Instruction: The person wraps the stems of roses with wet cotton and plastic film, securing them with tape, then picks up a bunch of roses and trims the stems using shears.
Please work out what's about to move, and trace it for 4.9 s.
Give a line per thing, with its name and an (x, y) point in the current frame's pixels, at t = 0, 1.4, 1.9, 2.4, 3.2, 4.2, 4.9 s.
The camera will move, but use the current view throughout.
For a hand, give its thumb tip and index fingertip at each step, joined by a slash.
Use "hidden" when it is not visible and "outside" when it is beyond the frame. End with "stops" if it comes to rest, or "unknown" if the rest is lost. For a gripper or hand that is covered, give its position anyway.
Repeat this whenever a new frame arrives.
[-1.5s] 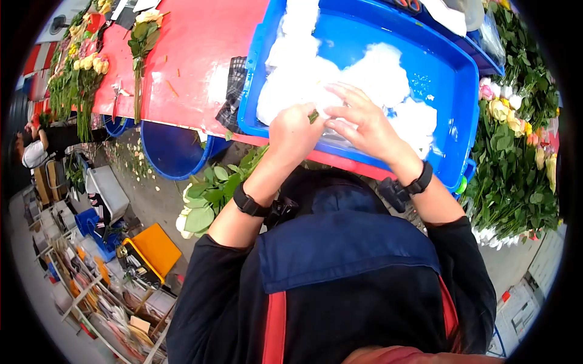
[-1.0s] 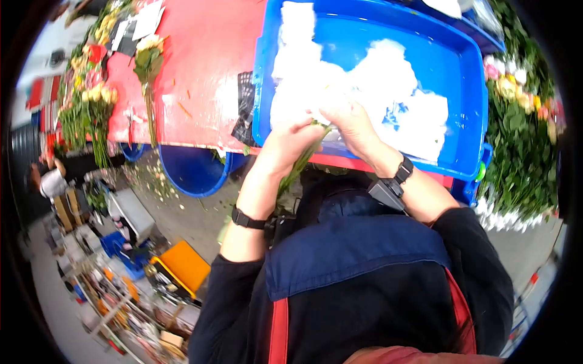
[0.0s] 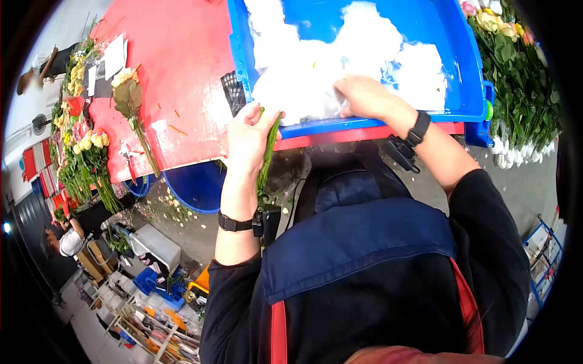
bunch of roses: (265, 177) (261, 181) (265, 208) (237, 199) (362, 204) (465, 205) (405, 187)
wet cotton sheet: (270, 94) (253, 105) (260, 141) (217, 121) (432, 125) (514, 179) (502, 154)
clear plastic bag: hidden (342, 85) (274, 116) (226, 129) (427, 141) (511, 180) (498, 156)
strip of clear tape: hidden hidden hidden hidden hidden (503, 169) (487, 178)
left hand: (276, 106)/(277, 105) (262, 121)/(262, 118) (267, 158)/(268, 151) (215, 144)/(216, 125) (429, 168)/(420, 146) (503, 199)/(498, 199) (485, 172)/(478, 165)
right hand: (347, 111)/(344, 91) (355, 75)/(354, 73) (296, 120)/(293, 120) (250, 166)/(247, 153) (433, 164)/(425, 155) (501, 187)/(501, 180) (485, 196)/(482, 197)

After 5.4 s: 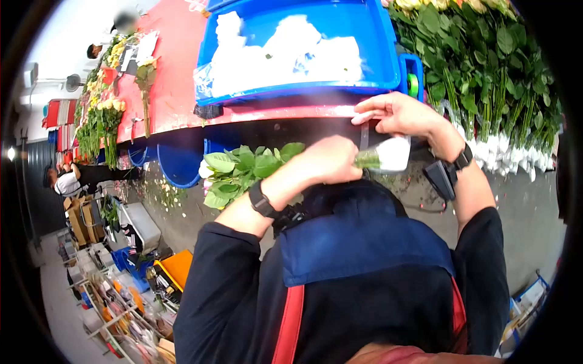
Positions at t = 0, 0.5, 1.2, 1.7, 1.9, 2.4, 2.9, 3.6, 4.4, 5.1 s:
bunch of roses: (264, 166) (265, 154) (458, 1) (509, 72) (505, 67) hidden hidden hidden hidden hidden
bunch of roses: (145, 84) (145, 84) (145, 84) (145, 84) (145, 84) (143, 87) (137, 93) (126, 125) (159, 117) (209, 105)
wet cotton sheet: (393, 154) (378, 115) (493, 153) hidden hidden hidden hidden hidden hidden hidden
clear plastic bag: (386, 156) (373, 118) (494, 149) hidden hidden hidden hidden hidden hidden hidden
strip of clear tape: (365, 138) (359, 125) hidden hidden hidden hidden hidden hidden hidden hidden
clump of wet cotton: (294, 38) (294, 38) (294, 38) (294, 38) (294, 38) (294, 38) (294, 38) (294, 38) (294, 38) (281, 42)
left hand: (355, 171)/(344, 166) (350, 140)/(336, 133) (498, 174)/(510, 170) (291, 116)/(286, 102) (188, 115)/(188, 114) (149, 113)/(144, 116) (143, 100)/(147, 99) (138, 122)/(140, 120) (200, 108)/(196, 109) (240, 69)/(231, 78)
right hand: (383, 131)/(357, 111) (354, 140)/(352, 147) (500, 138)/(503, 135) (527, 135)/(529, 130) (527, 136)/(532, 140) (263, 72)/(265, 62) (147, 111)/(155, 107) (152, 127)/(164, 116) (214, 77)/(216, 73) (268, 22)/(269, 24)

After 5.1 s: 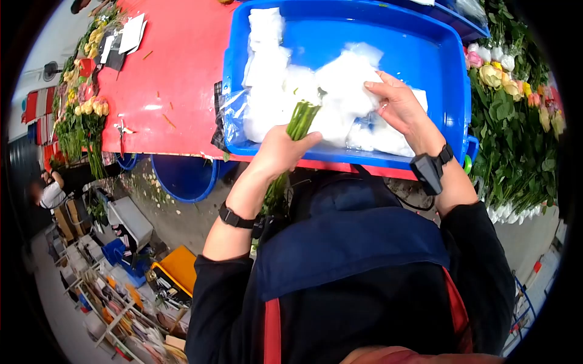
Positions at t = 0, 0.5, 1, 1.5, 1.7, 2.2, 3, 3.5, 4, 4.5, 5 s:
bunch of roses: (276, 189) (283, 193) (285, 191) (262, 179) (258, 179) (186, 213) (193, 199) (226, 224) (348, 273) (395, 276) (387, 236)
wet cotton sheet: hidden hidden hidden hidden (302, 140) (261, 142) (196, 159) (231, 162) (412, 199) (453, 221) (455, 217)
clear plastic bag: (239, 107) (239, 107) (239, 107) (239, 107) (239, 107) (236, 119) (230, 141) (250, 154) (394, 192) (439, 207) (447, 209)
left hand: (316, 137)/(303, 149) (319, 134)/(322, 137) (302, 120)/(317, 128) (282, 103)/(293, 118) (278, 103)/(286, 111) (235, 162)/(243, 163) (193, 170)/(202, 169) (228, 177)/(229, 170) (389, 236)/(388, 223) (440, 244)/(434, 237) (436, 228)/(430, 221)
right hand: (371, 78)/(362, 70) (307, 121)/(307, 98) (307, 114)/(297, 114) (292, 130)/(291, 123) (288, 171)/(290, 163) (276, 123)/(282, 117) (218, 159)/(223, 163) (241, 222)/(246, 206) (369, 257)/(369, 241) (424, 247)/(422, 242) (464, 194)/(465, 195)

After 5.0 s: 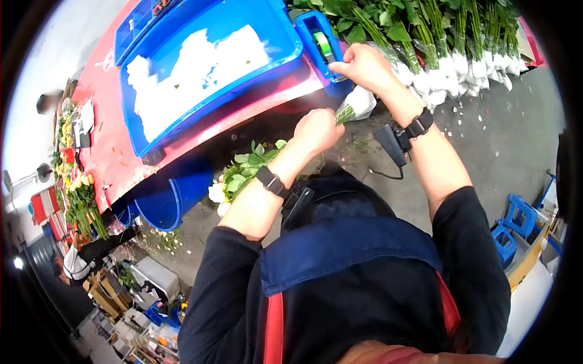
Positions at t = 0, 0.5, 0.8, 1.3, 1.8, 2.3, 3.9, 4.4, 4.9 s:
bunch of roses: (257, 164) (255, 152) (298, 181) (230, 176) (193, 210) (194, 188) hidden hidden hidden
wet cotton sheet: (361, 102) (383, 98) (394, 107) (324, 74) (318, 150) (296, 99) hidden hidden hidden
clear plastic bag: (357, 106) (378, 101) (388, 112) (324, 80) (318, 150) (296, 102) hidden hidden hidden
strip of clear tape: (338, 76) (354, 92) (350, 96) (316, 115) (278, 145) (277, 121) hidden hidden hidden
stack of wet cotton pads: (138, 70) (138, 70) (138, 70) (138, 70) (138, 70) (138, 70) (138, 70) (139, 69) (122, 74)
left hand: (339, 130)/(328, 127) (360, 129)/(349, 128) (372, 140)/(360, 143) (306, 118)/(296, 117) (289, 181)/(277, 177) (270, 137)/(259, 134) (136, 108)/(133, 103) (145, 70)/(138, 68) (115, 77)/(121, 72)
right hand: (334, 67)/(345, 68) (378, 133)/(381, 132) (364, 110)/(362, 98) (327, 131)/(324, 129) (284, 127)/(262, 125) (273, 141)/(273, 148) outside unknown

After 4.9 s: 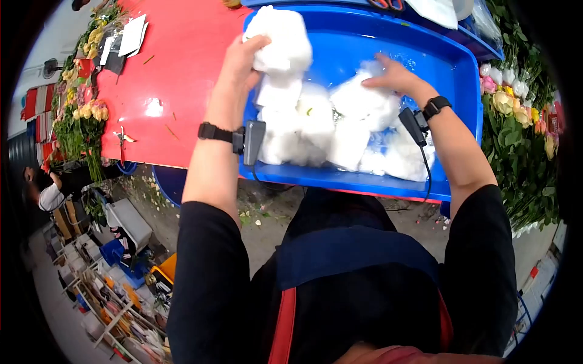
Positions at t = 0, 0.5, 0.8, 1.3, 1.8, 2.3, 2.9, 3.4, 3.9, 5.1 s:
stack of wet cotton pads: (280, 41) (318, 124) (351, 150) (349, 145) stops
clump of wet cotton: (366, 96) (381, 117) (397, 149) (402, 146) stops
plastic-lined cardboard box of cotton: hidden hidden hidden hidden (247, 158) (264, 147) (253, 181) stops
large bundle of cotton pads: hidden hidden hidden hidden hidden hidden hidden hidden (311, 121) (259, 218)
left hand: (265, 37)/(269, 31) (308, 118)/(320, 110) (351, 148)/(357, 131) (312, 190)/(309, 178) (265, 235)/(264, 231) (260, 240)/(259, 237) (275, 191)/(275, 187) (278, 174)/(279, 171) (294, 182)/(295, 180) (242, 233)/(239, 215)
right hand: (370, 88)/(376, 59) (388, 133)/(386, 109) (389, 166)/(382, 143) (401, 144)/(406, 130) (280, 160)/(277, 143) (294, 145)/(296, 140) (278, 219)/(279, 213) (306, 137)/(310, 139) (324, 117)/(317, 121) (276, 236)/(275, 221)

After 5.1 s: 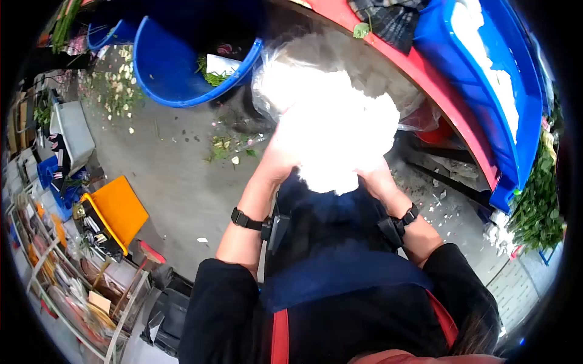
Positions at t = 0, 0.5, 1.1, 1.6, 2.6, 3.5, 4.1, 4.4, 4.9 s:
large bundle of cotton pads: (339, 129) (385, 152) hidden (524, 65) (520, 54) (531, 58) (533, 79) (540, 85) (507, 24)
left hand: (309, 145)/(303, 112) (261, 167)/(311, 95) unknown
right hand: (347, 170)/(351, 146) (520, 183)/(522, 140) unknown

